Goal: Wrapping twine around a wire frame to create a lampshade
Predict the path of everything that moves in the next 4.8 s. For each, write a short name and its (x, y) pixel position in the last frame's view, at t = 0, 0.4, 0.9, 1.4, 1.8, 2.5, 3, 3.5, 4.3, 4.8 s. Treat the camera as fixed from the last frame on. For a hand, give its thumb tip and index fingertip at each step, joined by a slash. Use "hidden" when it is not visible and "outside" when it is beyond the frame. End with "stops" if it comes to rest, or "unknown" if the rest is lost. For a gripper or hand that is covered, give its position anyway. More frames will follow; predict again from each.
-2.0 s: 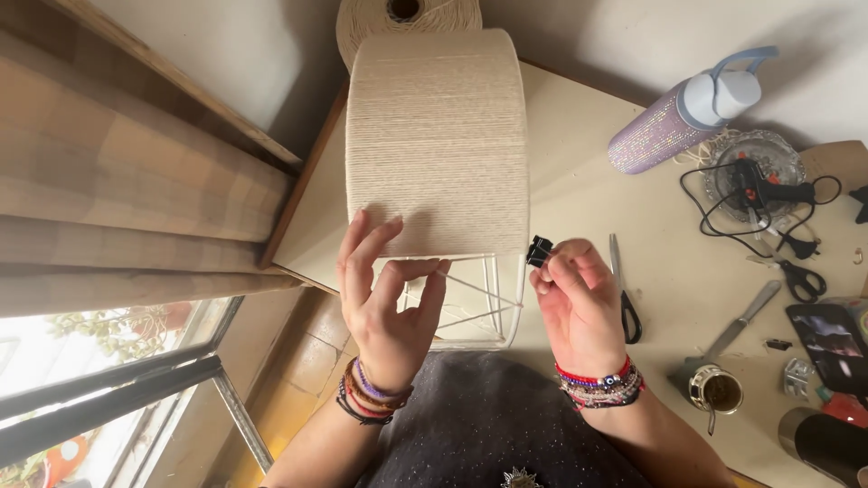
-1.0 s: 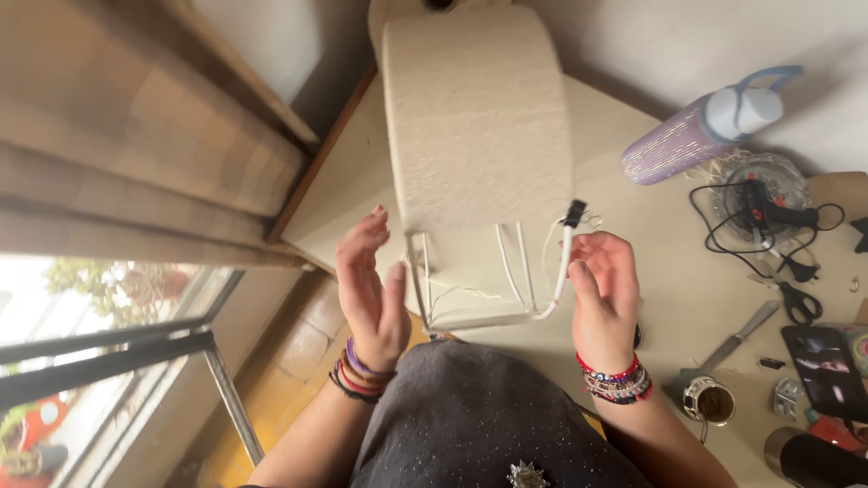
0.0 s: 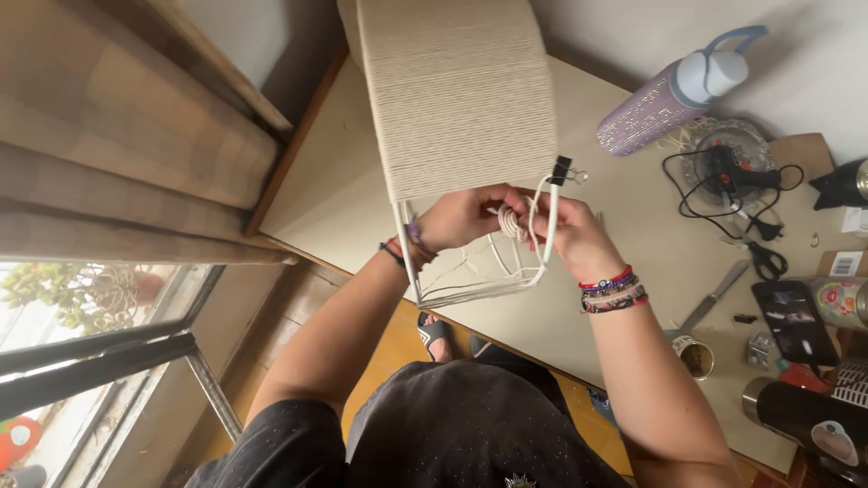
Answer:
loose bundle of cream twine: (510, 221) (530, 227) (561, 369) (445, 352) (337, 308) (547, 206) (527, 366) (372, 335) (528, 198) (592, 257)
left hand: (516, 220)/(526, 206) (506, 214)/(517, 203) (566, 403)/(542, 287) (224, 301)/(240, 276) (369, 281)/(378, 267) (545, 218)/(539, 185) (513, 379)/(517, 280) (280, 288)/(309, 256) (537, 214)/(548, 201) (341, 207)/(346, 193)
right hand: (522, 220)/(517, 204) (521, 217)/(520, 205) (556, 357)/(550, 342) (475, 318)/(463, 309) (388, 332)/(367, 312) (538, 212)/(531, 225) (529, 370)/(511, 354) (409, 309)/(380, 302) (518, 185)/(516, 192) (589, 280)/(587, 266)

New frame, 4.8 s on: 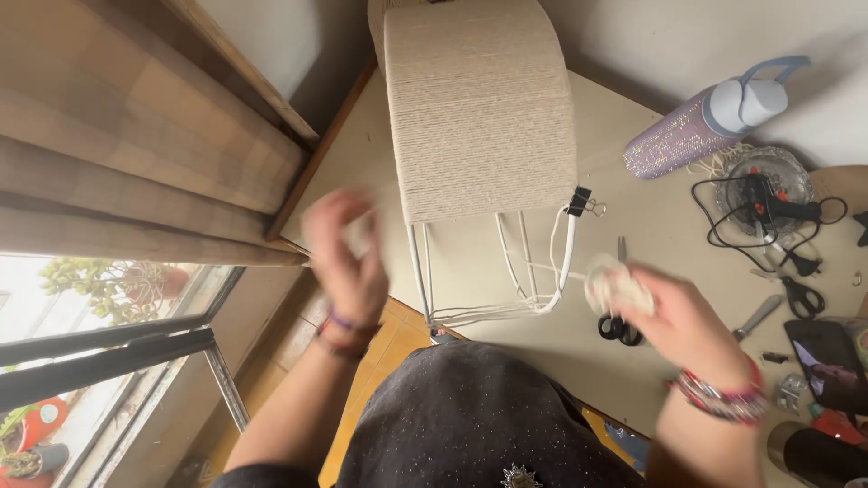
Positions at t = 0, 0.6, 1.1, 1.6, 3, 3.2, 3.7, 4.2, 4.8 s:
loose bundle of cream twine: (617, 289) (591, 334) (390, 334) (522, 236) (475, 337) (390, 350) (517, 230) (660, 270) (629, 338)
left hand: (364, 220)/(370, 207) (289, 342)/(311, 339) (404, 345)/(412, 293) (517, 241)/(525, 223) (266, 301)/(289, 270) (374, 339)/(391, 277) (520, 213)/(539, 212) (473, 211)/(456, 195) (572, 387)/(562, 362)
right hand: (612, 307)/(611, 292) (574, 326)/(562, 331) (410, 354)/(367, 314) (568, 237)/(568, 203) (481, 342)/(455, 329) (404, 341)/(362, 328) (602, 243)/(619, 205) (658, 266)/(655, 250) (627, 327)/(619, 327)

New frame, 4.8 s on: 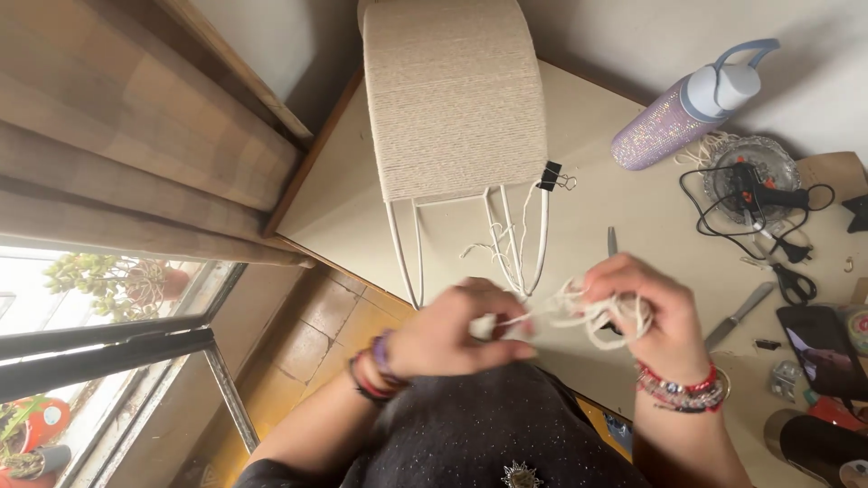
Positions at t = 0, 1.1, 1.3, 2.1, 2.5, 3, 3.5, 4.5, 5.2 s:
black binder clip: (551, 176) (551, 176) (551, 176) (551, 176) (549, 178) hidden hidden hidden (526, 192)
loose bundle of cream twine: (597, 310) (579, 267) (565, 274) (568, 268) (559, 252) (549, 247) (523, 241) (547, 256) (538, 258)
left hand: (535, 352)/(528, 331) (431, 271)/(447, 278) (507, 309)/(523, 297) (522, 245)/(495, 188) (446, 236)/(466, 243) (375, 229)/(387, 245) (373, 218)/(378, 217) (413, 192)/(427, 187) (407, 243)/(436, 261)
right hand: (594, 299)/(587, 300) (614, 253)/(616, 260) (572, 290)/(570, 242) (577, 208)/(568, 175) (561, 182)/(560, 191) (553, 211)/(555, 212) (549, 229)/(524, 214) (554, 183)/(513, 196) (557, 212)/(541, 205)

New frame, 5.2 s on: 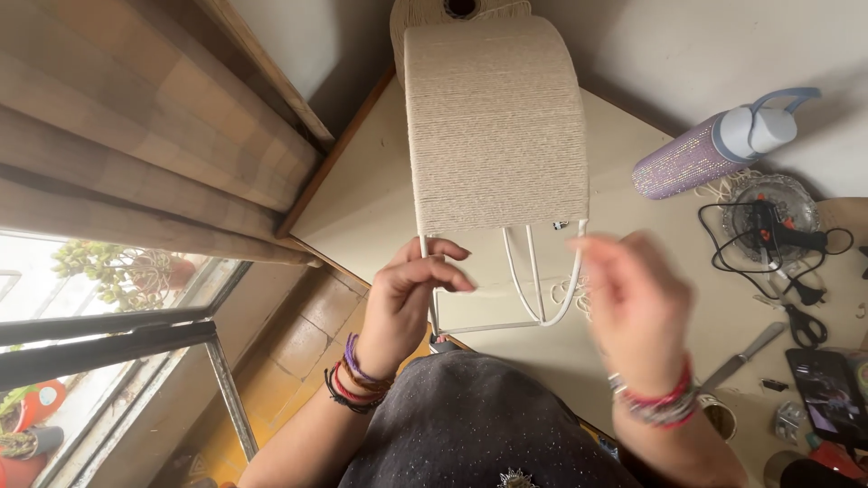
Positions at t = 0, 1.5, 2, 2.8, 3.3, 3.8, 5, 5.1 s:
loose bundle of cream twine: (572, 296) (572, 291) (549, 282) (544, 280) (507, 285) (521, 277) (478, 293) (479, 262)
left hand: (438, 268)/(469, 291) (413, 258)/(399, 264) (410, 253)/(409, 253) (412, 242)/(403, 240) (471, 222)/(477, 232) (305, 147)/(317, 147) (458, 264)/(480, 266) (454, 263)/(467, 287)
right hand: (597, 253)/(581, 244) (555, 249)/(559, 239) (567, 248)/(595, 217) (571, 259)/(600, 232) (617, 249)/(504, 206) (560, 259)/(527, 236) (517, 281)/(491, 270) (467, 289)/(448, 267)

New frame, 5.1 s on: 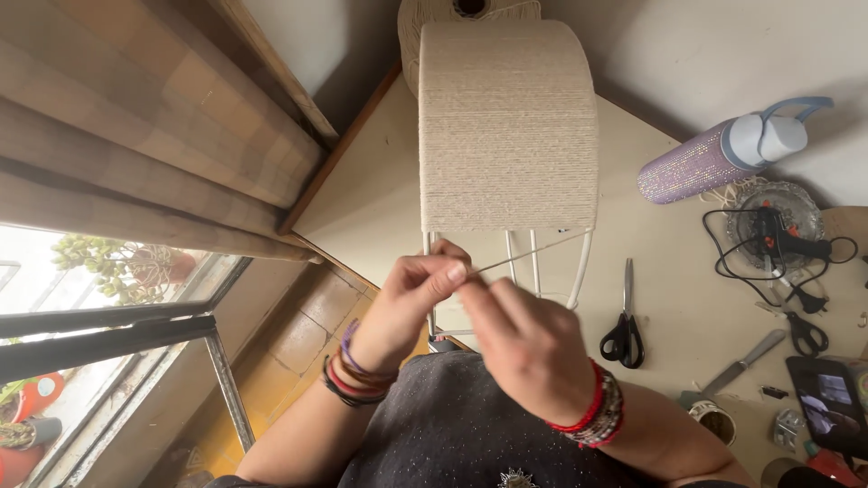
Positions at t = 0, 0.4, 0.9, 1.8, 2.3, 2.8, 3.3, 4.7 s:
loose bundle of cream twine: (488, 268) (487, 298) (489, 296) (489, 296) (469, 303) (456, 308) (456, 312) (487, 292)
left hand: (464, 269)/(475, 293) (414, 258)/(421, 277) (395, 247)/(407, 263) (512, 239)/(519, 243) (266, 177)/(272, 214) (361, 296)/(344, 319) (471, 301)/(451, 292) (406, 296)/(390, 282)
right hand: (476, 296)/(457, 274) (651, 272)/(655, 280) (591, 267)/(570, 240) (564, 257)/(508, 224) (556, 223)/(527, 237) (558, 224)/(534, 236) (559, 222)/(543, 247) (552, 224)/(547, 255)

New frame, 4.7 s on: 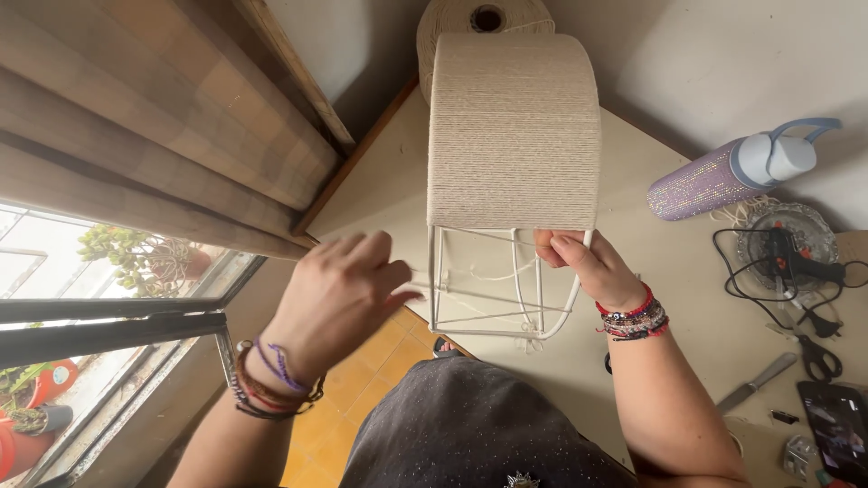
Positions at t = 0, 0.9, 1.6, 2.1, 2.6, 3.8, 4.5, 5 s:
loose bundle of cream twine: (488, 298) (459, 271) (470, 297) (488, 286) (474, 300) (455, 298) (456, 296) (469, 319)
left hand: (409, 297)/(394, 283) (231, 175)/(257, 194) (441, 259)/(414, 262) (479, 280)/(484, 294) (425, 259)/(430, 283) (431, 227)/(416, 229) (272, 177)/(273, 176) (419, 223)/(410, 195)
right hand: (554, 234)/(548, 266) (562, 238)/(551, 263) (632, 234)/(619, 251) (472, 330)/(459, 327) (601, 245)/(574, 264) (597, 238)/(578, 267) (579, 255)/(538, 238) (574, 248)/(577, 261)

